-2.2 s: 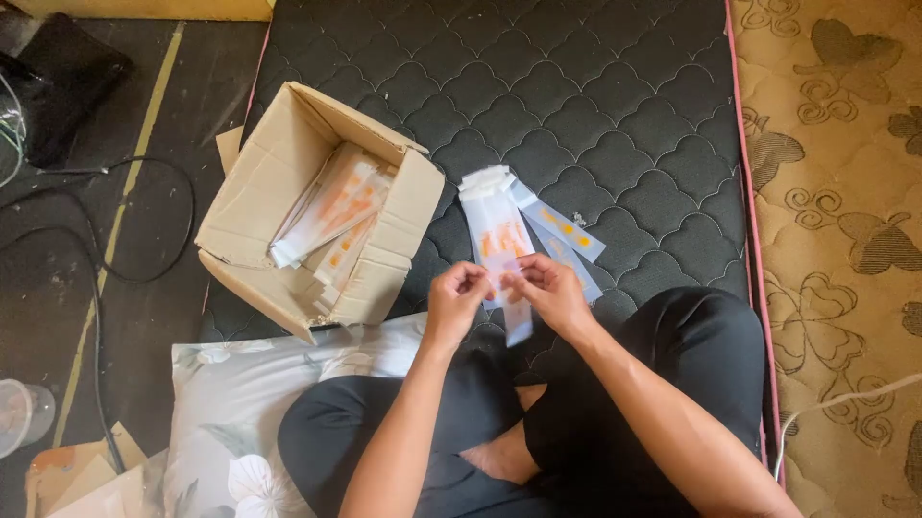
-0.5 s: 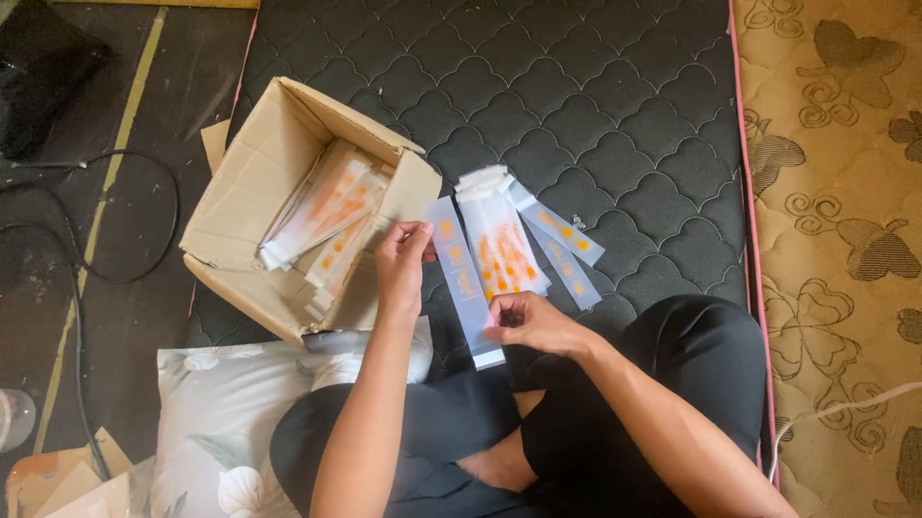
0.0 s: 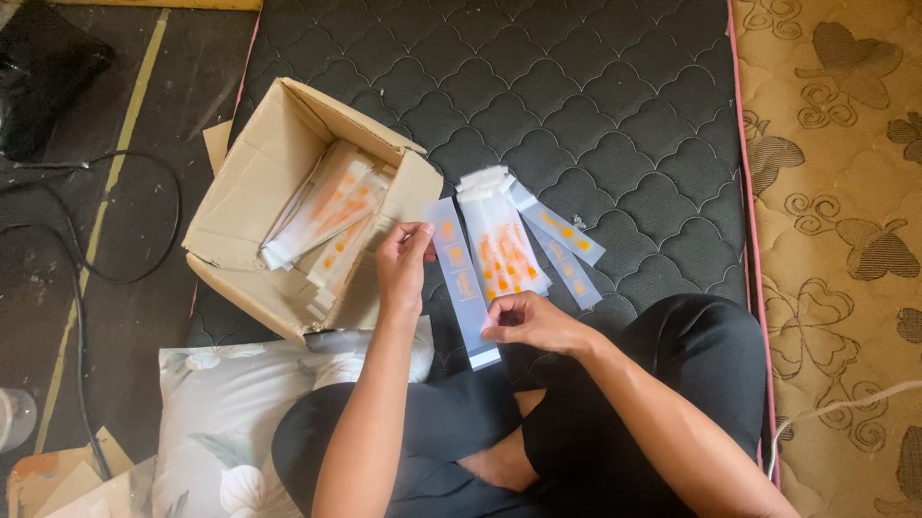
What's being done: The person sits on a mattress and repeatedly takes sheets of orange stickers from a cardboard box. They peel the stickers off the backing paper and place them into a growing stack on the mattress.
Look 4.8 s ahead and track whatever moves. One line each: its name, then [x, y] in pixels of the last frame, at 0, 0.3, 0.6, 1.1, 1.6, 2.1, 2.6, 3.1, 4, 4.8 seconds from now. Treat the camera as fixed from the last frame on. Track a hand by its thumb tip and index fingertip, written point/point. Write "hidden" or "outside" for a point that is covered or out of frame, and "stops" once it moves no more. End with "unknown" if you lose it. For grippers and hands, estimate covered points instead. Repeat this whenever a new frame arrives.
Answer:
translucent strip with orange stickers: [461, 283] [460, 284] [481, 275] [509, 295] [495, 281] [459, 267] [459, 270] [461, 266] [488, 259] [550, 243]
left hand: [429, 225]/[430, 227] [428, 227]/[430, 229] [460, 256]/[455, 258] [496, 298]/[495, 285] [480, 255]/[478, 254] [439, 228]/[438, 224] [440, 233]/[436, 230] [440, 231]/[439, 229] [469, 258]/[466, 241] [272, 248]/[275, 237]
right hand: [483, 339]/[485, 334] [483, 340]/[482, 334] [500, 301]/[500, 295] [519, 271]/[513, 273] [506, 282]/[497, 275] [487, 323]/[484, 329] [486, 332]/[482, 336] [485, 321]/[487, 328] [511, 320]/[528, 294] [513, 283]/[549, 265]

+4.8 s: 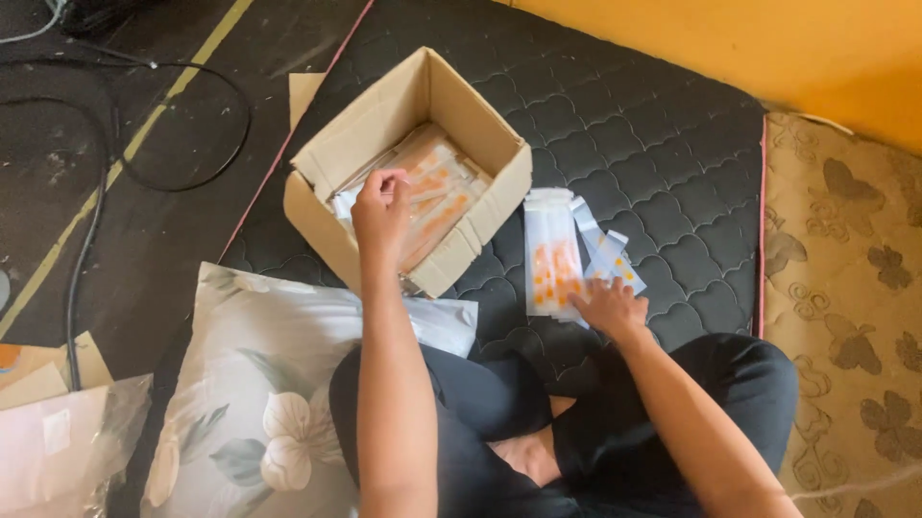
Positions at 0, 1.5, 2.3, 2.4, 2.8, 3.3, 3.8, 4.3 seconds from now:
translucent strip with orange stickers: hidden [428, 205] [560, 253] [577, 267] [579, 255] [624, 271] [615, 282] [573, 254]
left hand: [403, 183]/[403, 175] [437, 223]/[424, 212] [524, 215]/[517, 182] [537, 231]/[534, 198] [575, 273]/[571, 249] [563, 283]/[561, 280] [557, 283]/[551, 280] [509, 246]/[510, 248]
right hand: [566, 290]/[596, 284] [425, 201]/[426, 199] [566, 251]/[559, 253] [596, 256]/[579, 260] [586, 280]/[585, 274] [625, 268]/[623, 246] [588, 276]/[593, 275] [639, 257]/[638, 259]

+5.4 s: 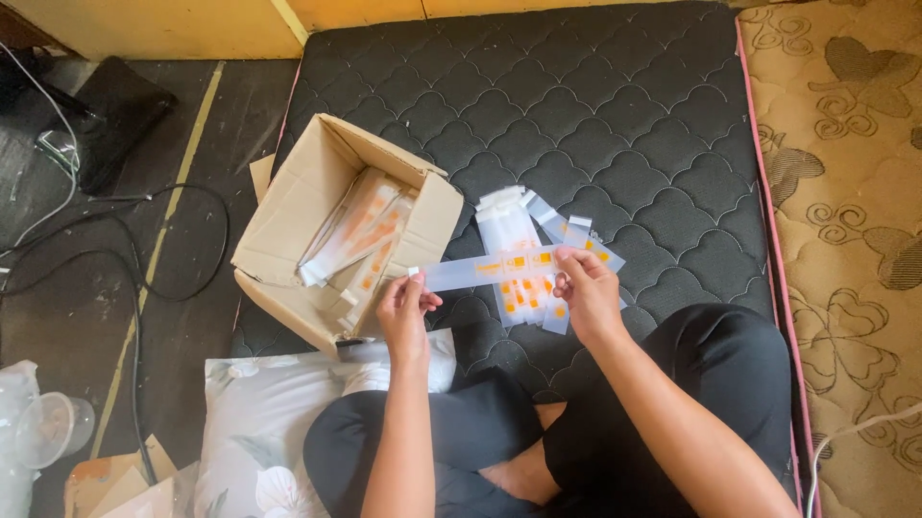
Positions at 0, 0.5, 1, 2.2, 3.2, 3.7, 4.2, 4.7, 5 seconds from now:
translucent strip with orange stickers: [490, 269] [498, 262] [523, 293] [486, 311] [474, 311] [472, 302] [507, 263] [538, 279] [506, 269]
left hand: [420, 276]/[422, 276] [430, 284]/[429, 282] [509, 305]/[509, 296] [464, 248]/[464, 248] [451, 250]/[451, 248] [438, 250]/[438, 245] [439, 285]/[439, 282] [464, 292]/[468, 293] [437, 287]/[442, 285]
right hand: [561, 254]/[558, 252] [562, 253]/[561, 253] [519, 285]/[521, 276] [489, 332]/[494, 330] [471, 349]/[480, 349] [483, 341]/[487, 336] [551, 267]/[553, 277] [519, 276]/[523, 285] [549, 256]/[554, 258]

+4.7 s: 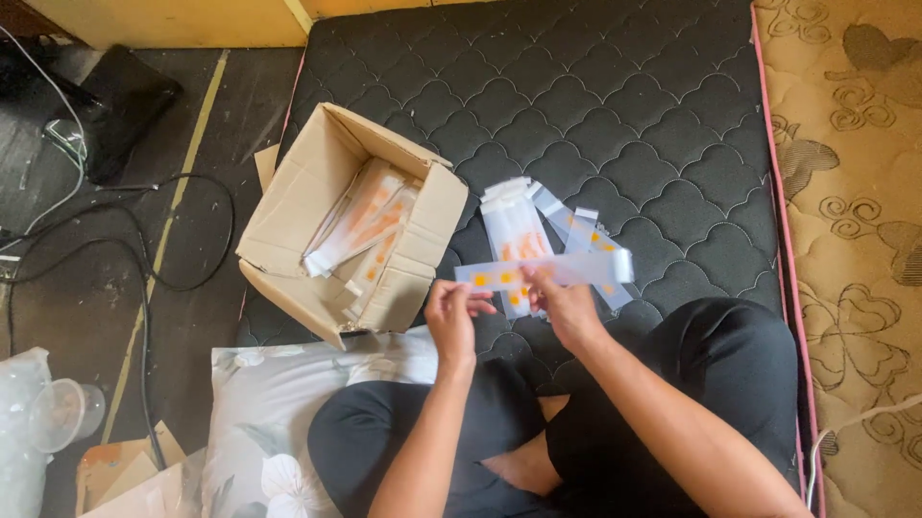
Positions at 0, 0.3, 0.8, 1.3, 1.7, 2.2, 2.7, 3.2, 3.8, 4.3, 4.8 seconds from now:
translucent strip with orange stickers: [543, 272] [511, 262] [513, 259] [513, 259] [513, 259] [507, 257] [538, 271] [501, 310] [476, 279] stops
left hand: [468, 284]/[472, 286] [441, 279]/[446, 277] [440, 276]/[444, 275] [441, 276]/[440, 272] [441, 277]/[438, 270] [435, 276]/[431, 270] [497, 293]/[497, 272] [479, 255]/[477, 257] [457, 225]/[457, 224] stops
right hand: [524, 269]/[528, 278] [555, 249]/[560, 251] [559, 245]/[561, 246] [560, 244]/[562, 243] [561, 245]/[563, 243] [555, 249]/[556, 243] [550, 255]/[549, 253] [496, 302]/[497, 293] [477, 348]/[474, 334] stops

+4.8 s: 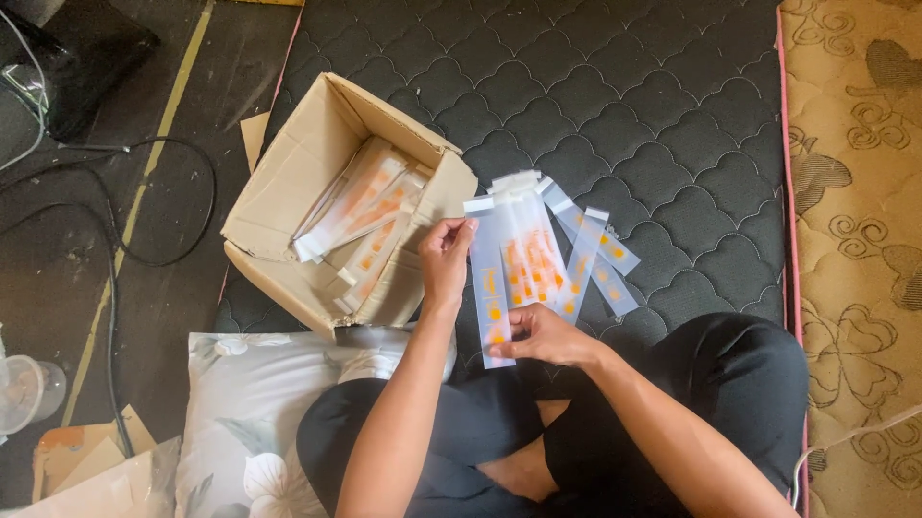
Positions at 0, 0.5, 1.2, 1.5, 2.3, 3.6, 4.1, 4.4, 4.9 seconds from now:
translucent strip with orange stickers: [490, 282] [497, 279] [535, 290] [516, 273] [492, 289] [537, 244] stops
translucent strip with pale orange stickers: hidden hidden hidden hidden hidden [548, 260] [589, 293] [563, 271] [526, 264]
left hand: [473, 223]/[474, 225] [474, 235]/[470, 231] [513, 262]/[518, 253] [501, 248]/[499, 252] [479, 232]/[479, 234] [501, 259]/[494, 263] [526, 289]/[532, 307] [480, 277]/[494, 284] [448, 270]/[454, 264]
right hand: [490, 357]/[481, 341] [504, 332]/[505, 322] [586, 250]/[532, 257] [544, 265]/[511, 272] [503, 326]/[494, 350] [570, 276]/[554, 300] [528, 284]/[536, 313] [548, 267]/[549, 273] [575, 251]/[574, 256]

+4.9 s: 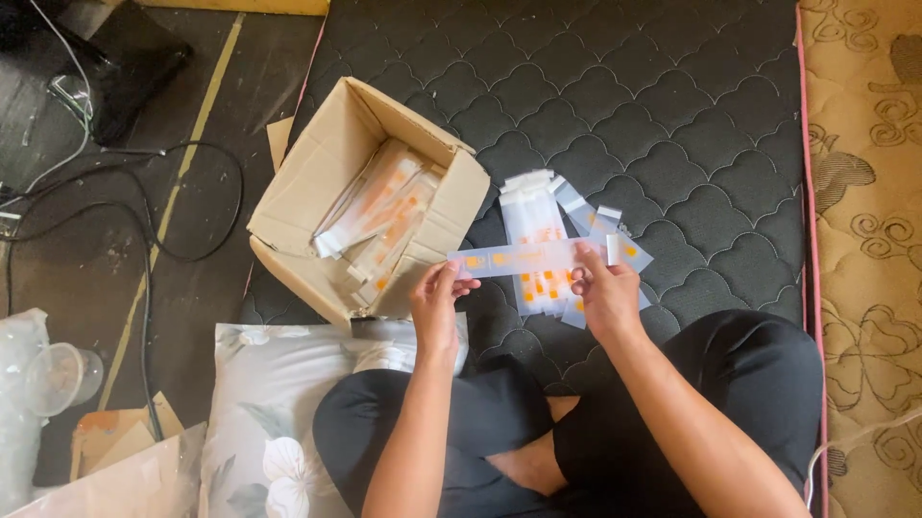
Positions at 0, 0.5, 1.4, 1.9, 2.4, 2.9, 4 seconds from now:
translucent strip with pale orange stickers: [530, 258] [530, 258] [528, 258] [542, 277] [509, 318] [495, 307] [474, 269]
left hand: [454, 263]/[460, 257] [456, 266]/[461, 262] [454, 266]/[460, 262] [519, 287]/[521, 279] [485, 272]/[487, 271] [471, 261]/[471, 258] [436, 255]/[432, 249]
right hand: [579, 245]/[578, 250] [588, 243]/[586, 248] [582, 247]/[582, 246] [537, 280]/[541, 271] [505, 332]/[509, 326] [504, 391]/[501, 387] [519, 331]/[514, 328]

